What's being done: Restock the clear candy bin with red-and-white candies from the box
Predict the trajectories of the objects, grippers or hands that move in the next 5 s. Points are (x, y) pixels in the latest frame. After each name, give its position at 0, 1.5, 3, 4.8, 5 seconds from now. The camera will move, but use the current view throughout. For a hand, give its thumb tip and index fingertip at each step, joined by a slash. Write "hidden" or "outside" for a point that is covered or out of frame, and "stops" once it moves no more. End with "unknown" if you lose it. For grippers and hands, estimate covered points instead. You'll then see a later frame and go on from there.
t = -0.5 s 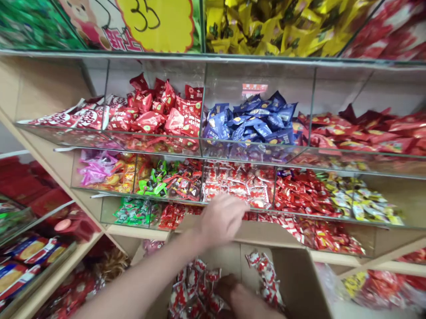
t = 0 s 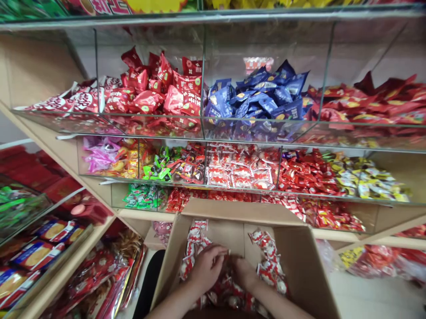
left hand: (222, 258)/(228, 252) (250, 254)/(243, 222) (230, 303)/(239, 293) unknown
right hand: (232, 269)/(228, 265) (261, 250)/(264, 232) (238, 150)/(239, 151) unknown

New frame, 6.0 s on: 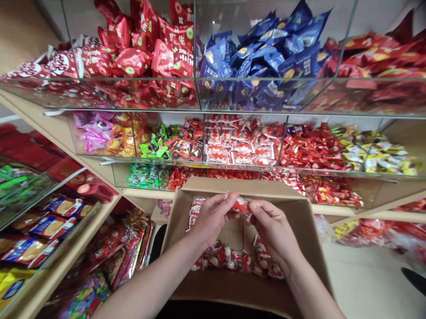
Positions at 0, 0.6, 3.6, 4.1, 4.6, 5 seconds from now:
left hand: (237, 195)/(241, 198) (236, 209)/(239, 208) (217, 243)/(220, 236) (243, 223)/(243, 209) (241, 212)/(235, 201) (240, 208)/(239, 207)
right hand: (250, 206)/(247, 204) (245, 215)/(244, 203) (231, 248)/(221, 239) (250, 215)/(247, 212) (257, 211)/(253, 217) (255, 214)/(252, 217)

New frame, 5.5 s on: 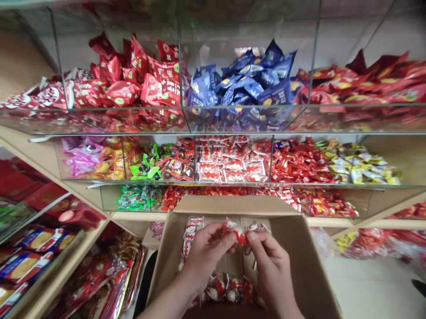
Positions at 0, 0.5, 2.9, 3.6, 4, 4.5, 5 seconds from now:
red-and-white wrapped candy: (238, 234) (227, 224) hidden hidden hidden hidden hidden
red-and-white wrapped candy: hidden hidden hidden (238, 232) (240, 236) (231, 236) (216, 241)
left hand: (237, 234)/(237, 231) (215, 226)/(221, 233) (212, 279)/(214, 261) (241, 242)/(239, 225) (238, 234)/(236, 231) (231, 237)/(225, 228) (207, 234)/(209, 234)
right hand: (250, 236)/(247, 247) (247, 236)/(235, 226) unknown

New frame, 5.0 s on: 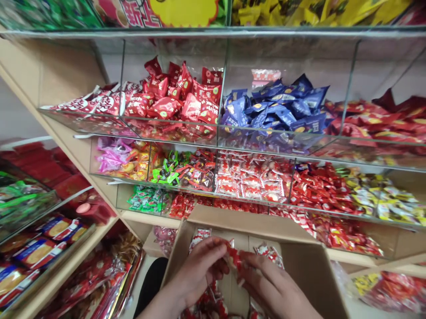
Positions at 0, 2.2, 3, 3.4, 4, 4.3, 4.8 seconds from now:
red-and-white wrapped candy: hidden hidden (259, 253) (247, 266) (235, 248) (241, 175) hidden
left hand: (226, 248)/(225, 248) (241, 299)/(238, 272) (254, 246)/(255, 246) (262, 278)/(261, 269) (232, 241)/(238, 248) (235, 262)/(238, 269) (240, 302)/(241, 298)
right hand: (249, 284)/(236, 270) (249, 281)/(253, 285) (270, 250)/(265, 250) (258, 266)/(258, 273) (243, 273)/(232, 255) (248, 187)/(244, 183) (242, 166)/(240, 166)

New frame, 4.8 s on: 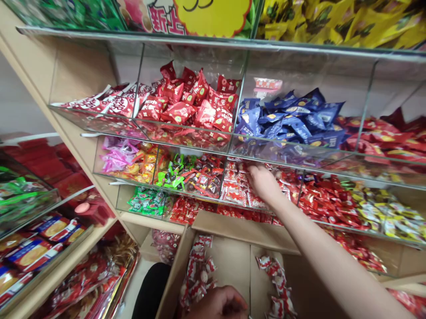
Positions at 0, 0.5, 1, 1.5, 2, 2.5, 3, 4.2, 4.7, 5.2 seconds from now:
left hand: (249, 318)/(248, 313) outside/(246, 313) outside (219, 317)/(223, 308) (263, 273)/(261, 265) (258, 269)/(251, 278) (252, 268)/(245, 266) outside outside outside
right hand: (251, 173)/(248, 173) (257, 184)/(250, 176) outside/(223, 308) (233, 311)/(234, 312) (270, 272)/(267, 277) (276, 268)/(274, 276) (268, 286)/(266, 272) (280, 173)/(277, 172) (263, 160)/(263, 159) (263, 160)/(268, 153)

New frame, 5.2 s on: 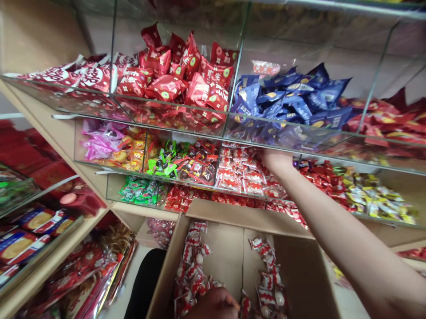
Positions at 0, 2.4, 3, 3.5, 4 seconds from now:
red-and-white wrapped candy: hidden hidden (266, 254) (255, 258) (240, 260)
left hand: (241, 312)/(236, 312) (230, 281)/(227, 267) (268, 264)/(258, 249) (256, 252)/(245, 234) (232, 251)/(230, 247)
right hand: (258, 147)/(263, 139) (244, 290)/(234, 277) (279, 249)/(277, 254) (267, 262)/(265, 253) (256, 275)/(249, 266)

